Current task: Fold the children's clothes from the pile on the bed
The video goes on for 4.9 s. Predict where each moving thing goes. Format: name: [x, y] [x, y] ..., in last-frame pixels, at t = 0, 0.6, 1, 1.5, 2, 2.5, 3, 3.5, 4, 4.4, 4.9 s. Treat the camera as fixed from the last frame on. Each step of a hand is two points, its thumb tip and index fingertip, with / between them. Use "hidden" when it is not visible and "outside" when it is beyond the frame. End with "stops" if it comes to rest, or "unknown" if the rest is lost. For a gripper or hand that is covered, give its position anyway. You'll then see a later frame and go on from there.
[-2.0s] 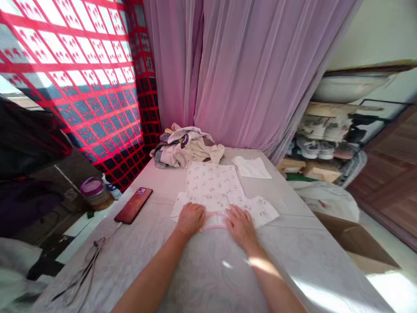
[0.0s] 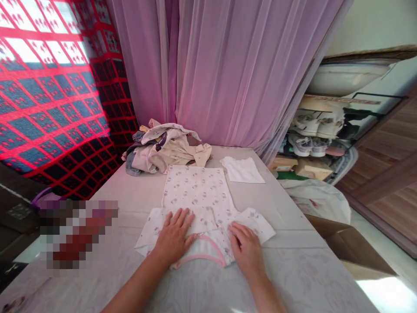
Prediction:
left hand: [197, 235]/[194, 215] [197, 236]/[194, 216] [198, 238]/[195, 216] [196, 235]/[194, 216] [196, 235]/[194, 216] [196, 235]/[194, 216] [196, 234]/[194, 216] [195, 235]/[194, 216] [258, 209]/[251, 214] [256, 202]/[253, 208] [252, 223]/[256, 216]
right hand: [233, 234]/[228, 229] [237, 233]/[230, 228] [244, 230]/[238, 222] [256, 216]/[253, 214] [268, 230]/[258, 221] [260, 218]/[258, 221] [266, 205]/[262, 206] [270, 227]/[268, 225] [273, 227]/[268, 224] [275, 228]/[270, 225] [276, 227]/[269, 216]

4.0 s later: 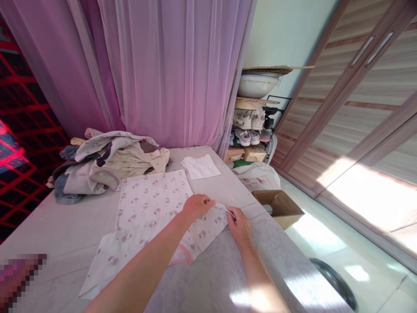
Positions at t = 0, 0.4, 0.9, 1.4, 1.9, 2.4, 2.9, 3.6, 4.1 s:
left hand: [215, 201]/[211, 207] [214, 195]/[213, 200] [212, 215]/[215, 207] [208, 245]/[209, 225] [207, 249]/[208, 229] [206, 251]/[207, 230] [151, 245]/[149, 226] [154, 251]/[151, 226] [133, 299]/[135, 276]
right hand: [229, 212]/[226, 211] [231, 213]/[228, 211] [231, 211]/[225, 203] [217, 215]/[215, 203] [209, 212]/[209, 202] [215, 216]/[217, 206] [215, 217]/[217, 207] [224, 216]/[230, 212] [199, 249]/[197, 248]

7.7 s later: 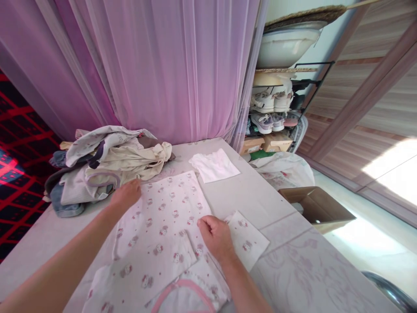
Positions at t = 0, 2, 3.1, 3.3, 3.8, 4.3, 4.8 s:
white patterned child's shirt with pink collar: [168, 230] [172, 246] [165, 248] [151, 247] [163, 240] [161, 243] [158, 243]
right hand: [201, 220]/[201, 231] [275, 215]/[269, 212] [237, 228]/[227, 231] [167, 253]/[162, 237] [213, 281]/[206, 261] [203, 292]/[199, 286] [202, 293]/[195, 284]

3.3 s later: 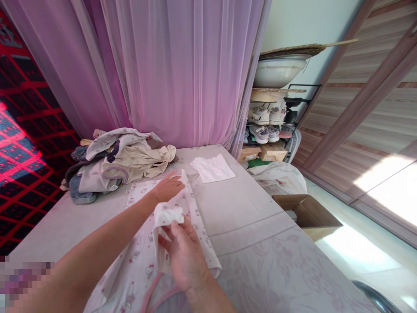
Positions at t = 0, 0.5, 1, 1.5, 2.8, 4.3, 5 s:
white patterned child's shirt with pink collar: [155, 228] [164, 227] [162, 229] stops
left hand: [176, 190]/[182, 191] [182, 178]/[177, 181] [175, 177]/[174, 180] [170, 192]/[166, 194] [175, 199]/[180, 194] [187, 187]/[184, 180] [192, 190]/[187, 178]
right hand: [172, 221]/[167, 214] [206, 260]/[201, 244] [197, 266]/[193, 263] [196, 268]/[190, 262] [210, 278]/[203, 260] [187, 252]/[188, 229] [185, 254]/[184, 233]

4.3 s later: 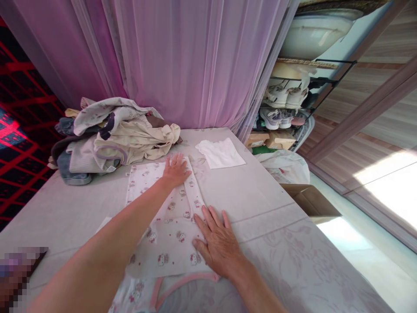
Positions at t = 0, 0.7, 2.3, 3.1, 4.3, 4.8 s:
white patterned child's shirt with pink collar: [166, 217] [165, 218] [158, 227] [170, 214] [164, 217] [166, 216]
left hand: [192, 172]/[188, 164] [198, 176]/[191, 162] [99, 227]/[105, 224] [186, 159]/[182, 159] [176, 208]/[172, 212] [165, 206]/[166, 206]
right hand: [194, 240]/[194, 217] [193, 243]/[191, 220] [201, 272]/[197, 258] [220, 248]/[214, 247] [212, 249]/[206, 248] [213, 250]/[208, 254]

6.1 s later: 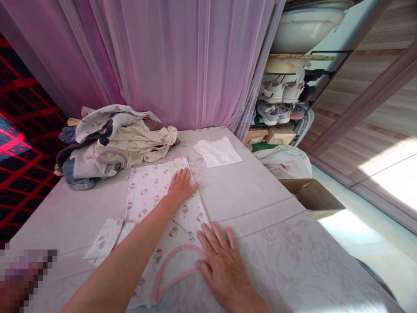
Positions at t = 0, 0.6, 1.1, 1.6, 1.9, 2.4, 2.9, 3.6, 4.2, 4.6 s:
white patterned child's shirt with pink collar: [164, 213] [165, 214] [165, 213] [163, 218] [165, 218] [164, 221] [162, 220] [159, 223] [170, 215] [178, 213]
left hand: [199, 182]/[190, 170] [197, 180]/[190, 171] [203, 204]/[198, 188] [210, 246]/[205, 221] [214, 249]/[206, 220] [159, 243]/[156, 221] [106, 244]/[107, 242] [77, 249]/[89, 248] [135, 238]/[149, 234] [171, 228]/[177, 225]
right hand: [196, 261]/[196, 235] [195, 267]/[195, 235] [220, 268]/[210, 254] [223, 259]/[217, 255] [225, 253]/[219, 254] [213, 229]/[207, 233] [143, 197]/[145, 198] [135, 179]/[138, 177] [158, 172]/[157, 174] [168, 173]/[167, 172]

